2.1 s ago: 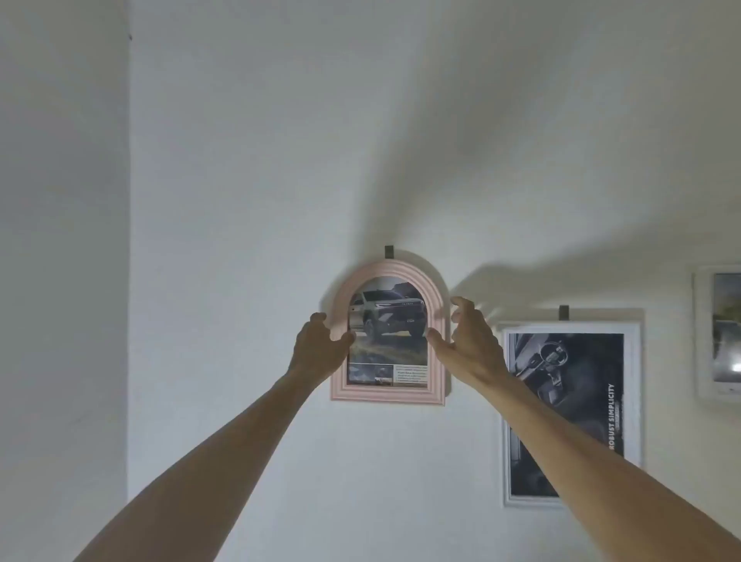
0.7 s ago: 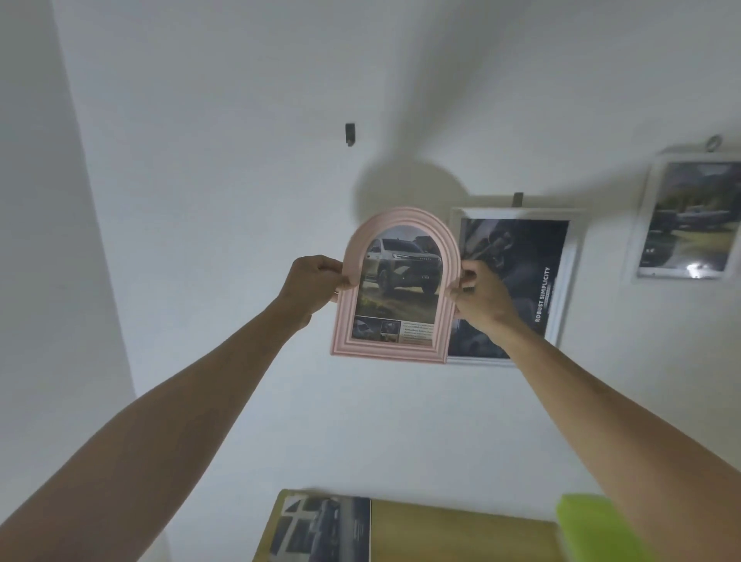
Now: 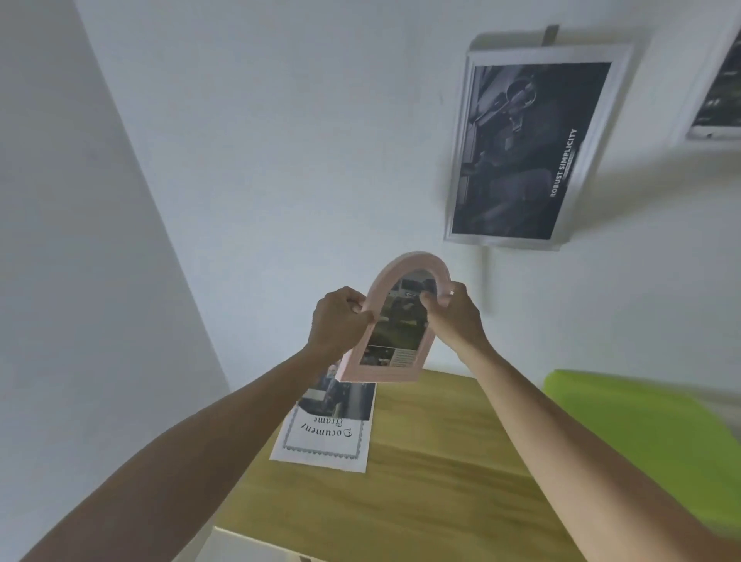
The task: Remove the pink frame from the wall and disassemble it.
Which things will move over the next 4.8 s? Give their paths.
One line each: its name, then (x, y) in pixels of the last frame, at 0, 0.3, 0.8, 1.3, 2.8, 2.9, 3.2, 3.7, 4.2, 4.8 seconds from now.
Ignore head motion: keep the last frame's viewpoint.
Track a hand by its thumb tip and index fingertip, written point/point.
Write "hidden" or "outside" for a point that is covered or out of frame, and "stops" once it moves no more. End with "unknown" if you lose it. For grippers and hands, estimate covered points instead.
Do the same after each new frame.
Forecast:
pink arched frame: (396, 320) (409, 334) (407, 372) (391, 377) (362, 399) (364, 401) (363, 406) (376, 420) (380, 424) (404, 437)
brown arched backing board: hidden hidden (406, 372) (393, 377) (366, 401) (367, 401) (391, 408) (425, 433) (496, 439) (494, 446)
arched SUV and dashboard picture: (399, 319) hidden hidden hidden hidden hidden (328, 401) (353, 415) (380, 423) (404, 435)
left hand: (382, 314)/(366, 303) (403, 350)/(395, 343) (386, 361)/(369, 338) (349, 367)/(348, 356) (320, 403)/(320, 397) (322, 400)/(322, 389) (326, 409)/(326, 379) (340, 419)/(341, 389) (348, 422)/(349, 395) (371, 439)/(364, 410)
right hand: (426, 292)/(442, 285) (412, 304)/(419, 313) (447, 348)/(439, 327) (447, 337)/(441, 313) (392, 387)/(397, 389) (400, 396)/(402, 400) (426, 404)/(422, 407) (466, 453)/(466, 423) (544, 459)/(543, 434) (496, 452)/(512, 432)

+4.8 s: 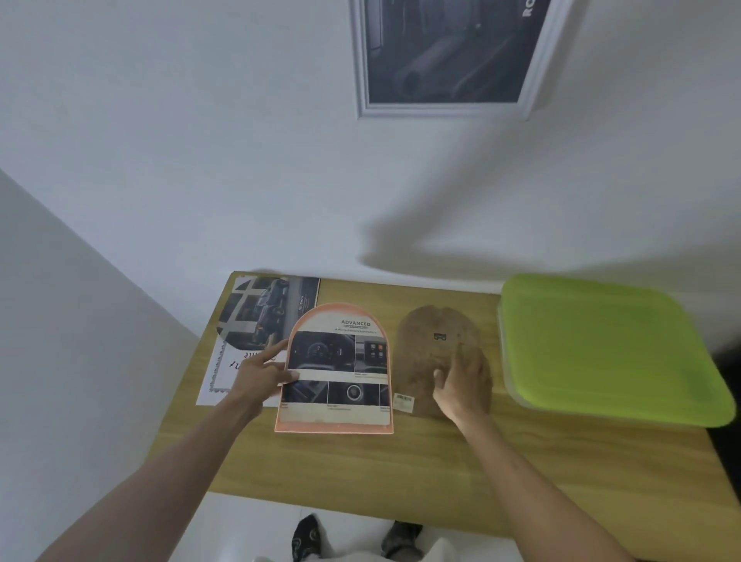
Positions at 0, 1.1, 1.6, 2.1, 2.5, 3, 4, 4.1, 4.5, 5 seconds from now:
pink arched frame: (337, 370) (348, 386) (343, 388) (344, 387) (344, 387) (338, 389) stops
arched SUV and dashboard picture: (337, 369) (350, 383) (346, 386) (346, 386) (343, 383) (358, 383) (521, 483) (541, 489) (562, 478) (558, 476)
left hand: (296, 380)/(290, 345) (302, 383)/(311, 353) (291, 384)/(302, 362) (317, 398)/(300, 368) (312, 396)/(311, 373) (304, 377)/(298, 366) (478, 486)/(472, 473) (500, 492)/(493, 480) (542, 489)/(521, 452) (551, 505)/(541, 451)
right hand: (441, 371)/(460, 348) (398, 397)/(393, 387) (387, 404)/(386, 388) (350, 402)/(382, 387) (342, 390)/(357, 372) (372, 406)/(377, 385) (565, 513)/(575, 485) (591, 520)/(598, 491) (618, 499)/(630, 466) (600, 496)/(604, 459)

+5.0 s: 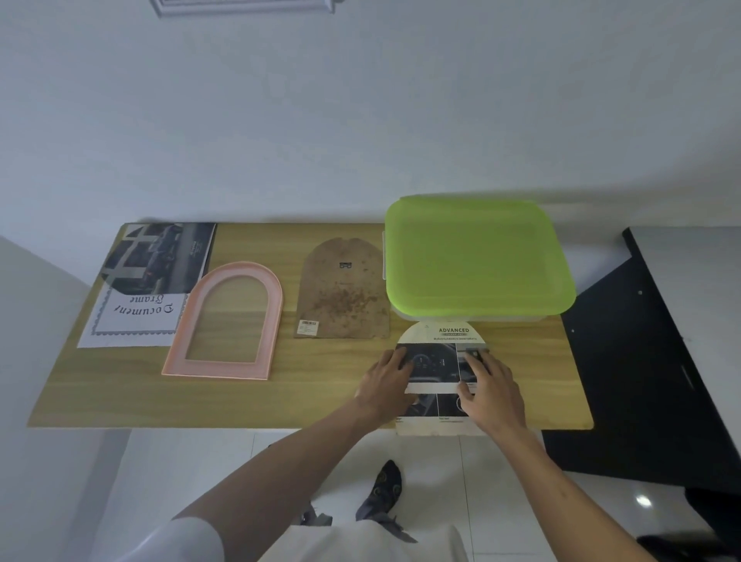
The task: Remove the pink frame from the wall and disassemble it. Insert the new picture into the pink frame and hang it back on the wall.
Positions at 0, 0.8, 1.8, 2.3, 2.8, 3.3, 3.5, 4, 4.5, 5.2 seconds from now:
arched SUV and dashboard picture: (441, 378) (432, 364) stops
arched dark pickup truck picture: (157, 258) (157, 258) (158, 255) (158, 254) (130, 244) (140, 210) (165, 219) (226, 308) (231, 323) (229, 326)
left hand: (417, 396)/(413, 354) (271, 326)/(261, 304) (145, 289)/(141, 263) (137, 286)/(143, 278) (112, 267)/(111, 255) (76, 208)/(74, 210) (104, 233)/(101, 218) (170, 312)/(184, 286) (188, 335)/(189, 307) (189, 336)/(190, 311)
right hand: (462, 384)/(470, 354) (304, 328)/(315, 302) (157, 288)/(164, 260) (164, 285)/(166, 278) (154, 262)/(133, 249) (175, 208)/(173, 192) (198, 229)/(201, 207) (254, 318)/(262, 299) (257, 336)/(270, 308) (246, 324)/(264, 301)

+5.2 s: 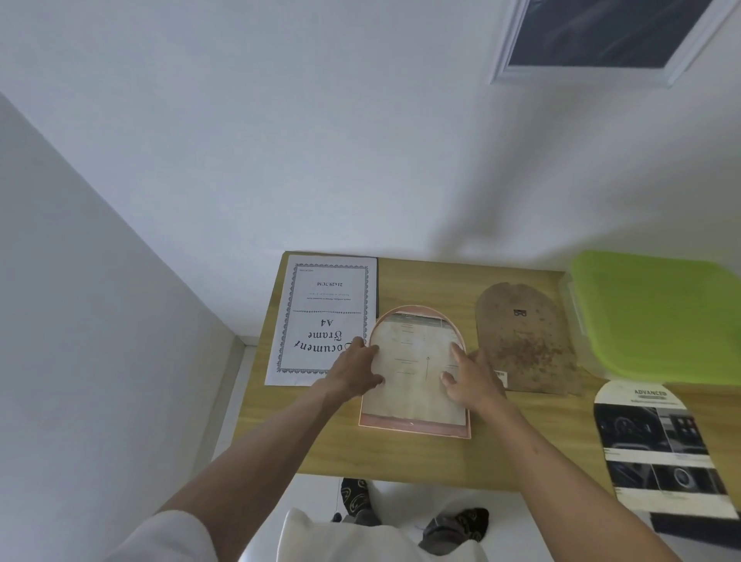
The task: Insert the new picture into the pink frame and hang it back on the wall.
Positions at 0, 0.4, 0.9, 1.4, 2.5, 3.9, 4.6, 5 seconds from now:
brown arched backing board: (526, 338) (526, 338) (526, 338) (532, 337) (422, 358) (414, 374) stops
left hand: (384, 379)/(374, 351) (385, 378)/(373, 352) (472, 350)/(455, 331) (515, 355)/(495, 351) (380, 382)/(384, 363) (375, 407)/(380, 334) (374, 401)/(405, 319) (377, 401)/(405, 318)
right hand: (444, 371)/(452, 346) (444, 371)/(454, 344) (531, 365)/(552, 347) (549, 379)/(573, 363) (449, 391)/(473, 356) (450, 415)/(437, 330) (440, 417)/(429, 323) (441, 419)/(428, 323)

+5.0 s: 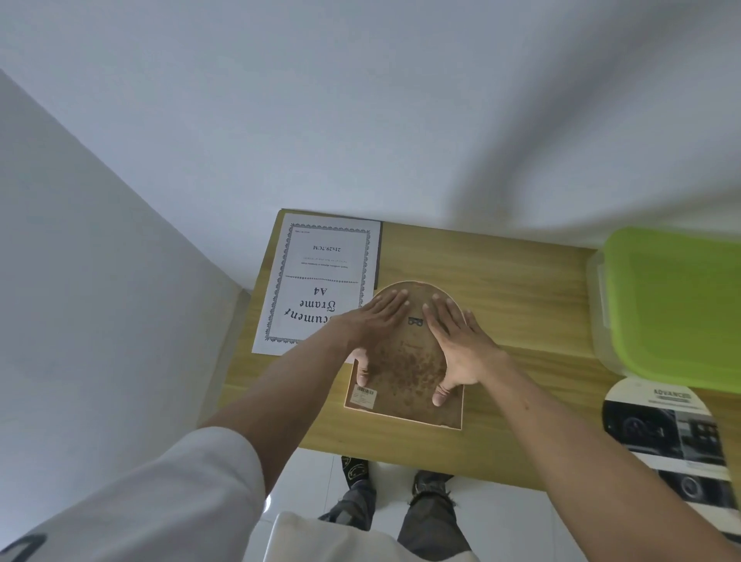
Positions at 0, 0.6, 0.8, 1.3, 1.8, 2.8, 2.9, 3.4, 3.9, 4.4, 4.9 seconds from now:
pink arched frame: (409, 355) (411, 358) (412, 359) (438, 318) (552, 281) outside outside hidden hidden hidden hidden
brown arched backing board: (409, 355) (410, 360) (411, 361) (438, 323) (572, 297) hidden hidden hidden hidden hidden hidden
left hand: (367, 380)/(405, 295) (373, 349)/(368, 330) (373, 347)/(363, 316) (390, 314)/(388, 295) (531, 281)/(542, 278) unknown
right hand: (433, 406)/(430, 301) (455, 372)/(456, 365) (459, 368)/(473, 361) (493, 328)/(489, 317) (612, 249)/(608, 206) unknown

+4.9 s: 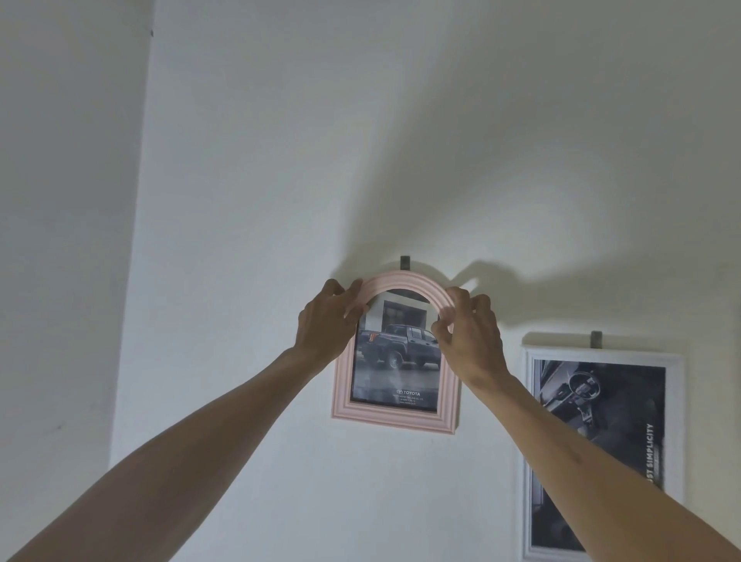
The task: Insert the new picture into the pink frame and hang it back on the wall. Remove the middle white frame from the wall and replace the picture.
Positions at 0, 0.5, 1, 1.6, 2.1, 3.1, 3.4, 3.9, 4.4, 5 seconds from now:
white rectangular frame with car interior picture: (602, 458) (602, 458) (602, 458) (602, 458) (600, 454) outside outside outside outside outside
left hand: (361, 299)/(360, 279) (363, 305)/(354, 277) (417, 318)/(406, 288) (552, 396)/(518, 369) (540, 421)/(528, 411) outside outside outside outside outside
right hand: (444, 323)/(449, 296) (444, 330)/(452, 302) (513, 336)/(533, 306) (672, 400)/(701, 371) (687, 440)/(684, 422) outside outside outside outside outside

